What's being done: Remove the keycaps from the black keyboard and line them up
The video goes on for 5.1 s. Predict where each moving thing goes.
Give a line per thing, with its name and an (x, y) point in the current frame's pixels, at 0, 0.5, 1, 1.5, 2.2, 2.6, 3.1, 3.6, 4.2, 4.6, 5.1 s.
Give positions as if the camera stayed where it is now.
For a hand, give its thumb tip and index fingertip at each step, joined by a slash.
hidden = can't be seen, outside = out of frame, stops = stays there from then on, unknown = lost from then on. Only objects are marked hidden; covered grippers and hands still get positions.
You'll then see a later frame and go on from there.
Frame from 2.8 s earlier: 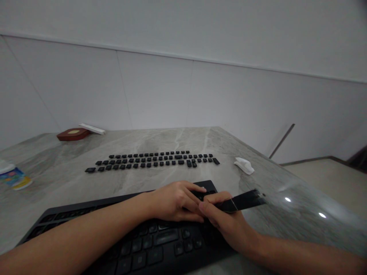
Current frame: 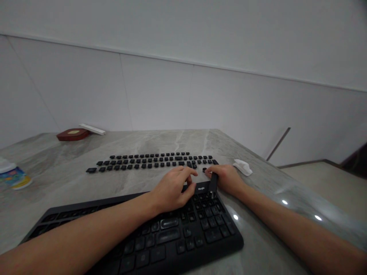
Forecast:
black keycap puller tool: (213, 183) (216, 181) (215, 181) (214, 182) (217, 184) (216, 185) (214, 185) (214, 185) (214, 185) (213, 184) (237, 180)
left hand: (193, 184)/(198, 177) (191, 184)/(197, 178) (190, 184)/(198, 179) (190, 184)/(198, 179) (191, 185)/(198, 179) (191, 185)/(198, 180) (191, 185)/(198, 179) (191, 185)/(198, 179) (191, 185)/(198, 180) (191, 185)/(198, 180) (192, 187)/(196, 188)
right hand: (208, 173)/(205, 175) (209, 172)/(204, 169) (208, 173)/(203, 168) (208, 174)/(202, 168) (208, 172)/(202, 168) (206, 173)/(199, 168) (205, 174)/(199, 168) (205, 174)/(199, 169) (205, 174)/(199, 168) (205, 174)/(199, 167) (210, 165)/(207, 169)

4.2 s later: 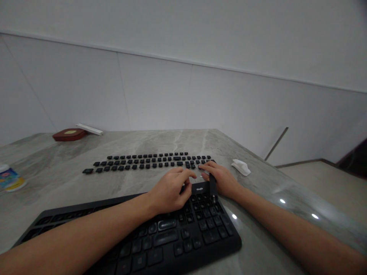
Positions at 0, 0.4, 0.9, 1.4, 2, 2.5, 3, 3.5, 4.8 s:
black keycap puller tool: (213, 185) (212, 184) (235, 180) (257, 204) (253, 223) (241, 198) (245, 212) (240, 202) (239, 205)
left hand: (189, 185)/(197, 181) (189, 185)/(197, 180) (190, 187)/(195, 188) (191, 192)/(195, 196) (204, 214)/(205, 215) (204, 214)/(203, 216) (205, 217)/(202, 218) (205, 214)/(205, 216) (201, 209)/(204, 212)
right hand: (204, 174)/(198, 168) (203, 174)/(198, 167) (209, 165)/(205, 169) (219, 206)/(214, 210) (215, 224)/(216, 222) (218, 211)/(213, 209) (228, 231)/(229, 236) (219, 220)/(226, 230) (206, 215)/(222, 228)

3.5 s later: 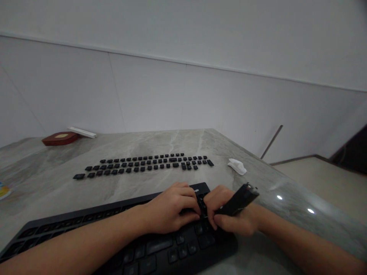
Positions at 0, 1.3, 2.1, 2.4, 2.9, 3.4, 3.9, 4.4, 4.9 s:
black keycap puller tool: (235, 203) (234, 206) (230, 194) (232, 194) (230, 194) (234, 220) (232, 191) (231, 205) (227, 199)
left hand: (200, 217)/(200, 219) (197, 211)/(200, 215) (190, 216)/(212, 221) (190, 219)/(213, 225) (189, 218)/(212, 226) (189, 219)/(207, 231) (189, 217)/(215, 225) (184, 212)/(205, 227) (185, 211)/(200, 225)
right hand: (215, 224)/(221, 233) (201, 218)/(217, 232) (202, 201)/(213, 217) (202, 200)/(213, 218) (200, 202)/(208, 218) (197, 230)/(199, 234) (203, 205)/(213, 220) (200, 222)/(218, 230) (204, 225)/(220, 225)

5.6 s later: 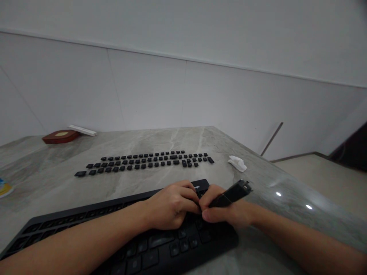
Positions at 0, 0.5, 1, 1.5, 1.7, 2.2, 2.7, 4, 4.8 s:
black keycap puller tool: (228, 197) (228, 190) (234, 200) (235, 196) (235, 194) (233, 192) (231, 188) (241, 181) (225, 198)
small black keycap: hidden hidden hidden hidden hidden hidden hidden (209, 199) (197, 188)
left hand: (185, 208)/(203, 219) (190, 214)/(211, 220) (190, 219)/(207, 227) (192, 218)/(210, 224) (194, 217)/(208, 224) (192, 210)/(204, 218) (191, 206)/(202, 211) (204, 211)/(214, 209) (195, 190)/(199, 189)
right hand: (203, 219)/(220, 222) (204, 212)/(220, 217) (204, 221)/(223, 225) (203, 205)/(216, 219) (204, 208)/(212, 218) (209, 207)/(208, 213) (209, 204)/(207, 205) (213, 188)/(210, 196) (202, 190)/(198, 191)

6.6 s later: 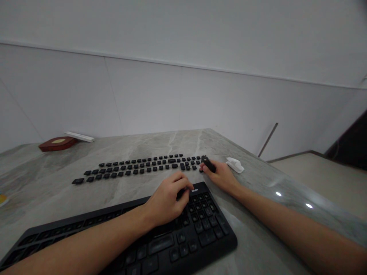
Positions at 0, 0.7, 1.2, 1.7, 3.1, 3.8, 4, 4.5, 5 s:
black keycap puller tool: (209, 164) (208, 165) (236, 172) (242, 200) (224, 179) (232, 192) (233, 190) (234, 199) (242, 253)
left hand: (187, 190)/(194, 192) (187, 190)/(194, 193) (190, 204)/(199, 206) (192, 212)/(202, 212) (193, 217)/(204, 215) (195, 220)/(206, 213) (195, 220)/(209, 215) (191, 219)/(204, 221) (199, 225)/(192, 224)
right hand: (204, 168)/(200, 168) (205, 168)/(199, 167) (217, 171)/(212, 186) (222, 211)/(217, 219) (211, 194)/(206, 193) (213, 209)/(207, 211) (216, 207)/(211, 210) (210, 213)/(208, 228) (211, 250)/(215, 257)

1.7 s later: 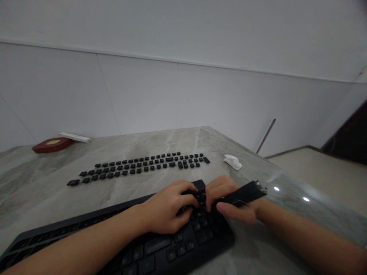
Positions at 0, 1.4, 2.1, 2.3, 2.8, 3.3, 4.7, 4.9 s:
black keycap puller tool: (239, 197) (221, 176) (229, 190) (230, 188) (231, 196) (239, 251) (238, 242) (239, 247)
left hand: (189, 211)/(200, 210) (191, 215)/(201, 213) (193, 218)/(204, 211) (192, 218)/(206, 213) (189, 218)/(202, 219) (196, 223)/(189, 222) (196, 227)/(207, 221) (197, 229)/(208, 221)
right hand: (218, 209)/(214, 217) (209, 191)/(204, 191) (210, 207)/(204, 210) (213, 205)/(208, 208) (207, 212)/(205, 226) (208, 249)/(212, 255) (205, 225)/(209, 238) (204, 228)/(207, 240)

